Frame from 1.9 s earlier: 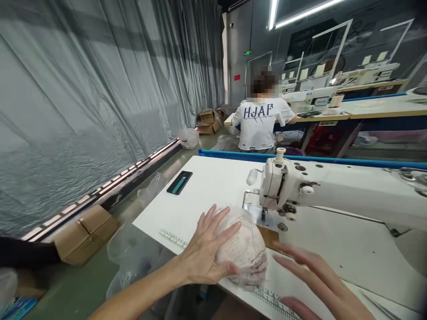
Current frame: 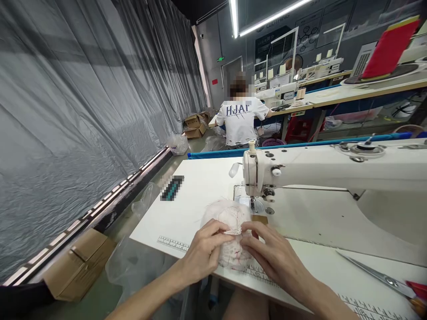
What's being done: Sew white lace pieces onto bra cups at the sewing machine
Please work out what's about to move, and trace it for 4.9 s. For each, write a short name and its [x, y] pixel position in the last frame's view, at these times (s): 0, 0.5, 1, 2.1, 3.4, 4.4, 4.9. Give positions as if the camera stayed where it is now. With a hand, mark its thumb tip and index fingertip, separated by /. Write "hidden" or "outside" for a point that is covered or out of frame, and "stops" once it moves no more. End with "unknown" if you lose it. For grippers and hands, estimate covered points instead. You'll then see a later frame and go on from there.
left hand: [219, 240]/[239, 239] [229, 239]/[234, 241] [223, 233]/[227, 233] [224, 231]/[234, 237] [224, 238]/[236, 235] [231, 241]/[240, 239] [224, 231]/[228, 237]
right hand: [250, 242]/[244, 243] [255, 234]/[246, 228] [248, 241]/[243, 238] [250, 238]/[243, 235] [246, 230]/[240, 235] [250, 237]/[245, 241] [249, 248]/[243, 247]

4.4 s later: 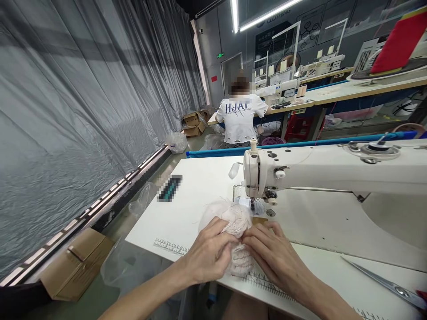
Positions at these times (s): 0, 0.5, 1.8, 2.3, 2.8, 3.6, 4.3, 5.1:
left hand: [230, 247]/[240, 244] [222, 236]/[227, 242] [226, 240]/[230, 240] [221, 247]/[241, 250] [230, 264]/[241, 257] [230, 250]/[231, 256] [225, 245]/[231, 247] [240, 263]/[240, 251]
right hand: [250, 243]/[245, 247] [248, 254]/[243, 253] [249, 242]/[241, 242] [248, 260]/[240, 259] [249, 255]/[243, 258] [248, 256]/[240, 251] [249, 248]/[242, 249] [251, 251]/[244, 256]

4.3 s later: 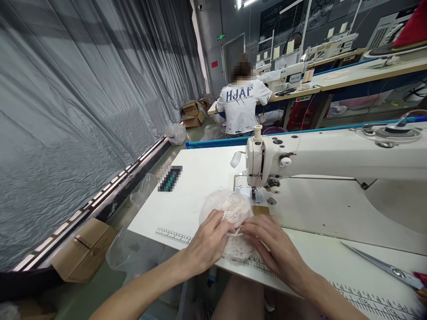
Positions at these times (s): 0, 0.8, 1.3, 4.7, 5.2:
bundle of pale pinkish-white lace pieces: [229, 225] [229, 225] [230, 225] [226, 222] [218, 224]
left hand: [227, 233]/[233, 234] [241, 249]/[242, 239] [235, 234]/[233, 236] [237, 256]/[237, 233] [219, 255]/[226, 219]
right hand: [251, 235]/[244, 237] [253, 238]/[246, 243] [253, 251]/[247, 247] [291, 264]/[278, 247] [236, 236]/[228, 228]

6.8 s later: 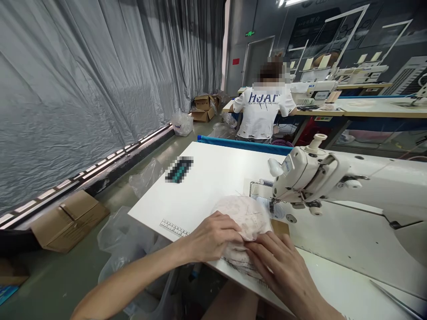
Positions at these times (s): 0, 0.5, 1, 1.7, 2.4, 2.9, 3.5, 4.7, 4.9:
left hand: [231, 239]/[241, 244] [235, 230]/[237, 231] [226, 240]/[240, 246] [240, 234]/[246, 233] [234, 230]/[255, 234] [245, 232]/[252, 229] [237, 246]/[251, 253] [249, 243]/[253, 244] [249, 243]/[254, 243]
right hand: [253, 248]/[247, 248] [245, 259]/[238, 254] [248, 250]/[243, 254] [255, 255]/[247, 250] [262, 249]/[260, 250] [262, 253]/[261, 247] [260, 259]/[254, 262] [270, 265]/[259, 261] [268, 261]/[259, 261]

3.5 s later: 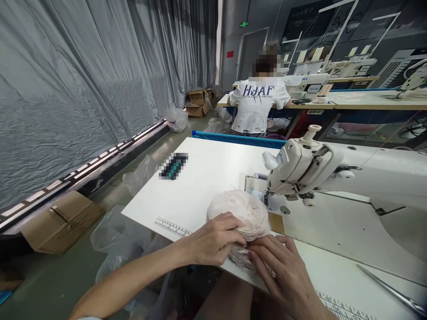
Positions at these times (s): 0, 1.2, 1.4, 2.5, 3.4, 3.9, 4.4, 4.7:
left hand: [233, 240]/[247, 246] [244, 236]/[248, 237] [245, 237]/[249, 236] [243, 230]/[251, 227] [242, 232]/[255, 237] [248, 252]/[251, 242] [247, 233]/[243, 236] [241, 235]/[252, 246]
right hand: [255, 251]/[250, 255] [265, 257]/[254, 253] [263, 253]/[255, 254] [267, 243]/[260, 241] [260, 262]/[254, 260] [264, 252]/[259, 255] [255, 266]/[252, 264] [264, 256]/[256, 252]

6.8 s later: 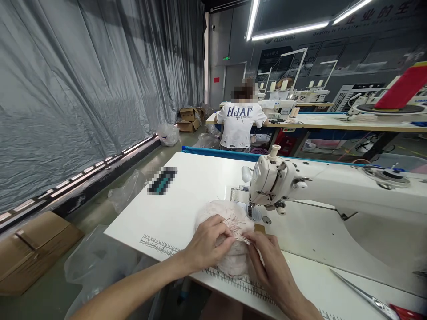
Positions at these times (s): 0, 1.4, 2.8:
left hand: [234, 241]/[230, 241] [229, 243]/[225, 244] [225, 238]/[222, 238]
right hand: [252, 243]/[244, 235] [250, 264]/[241, 258] [246, 262]/[235, 254]

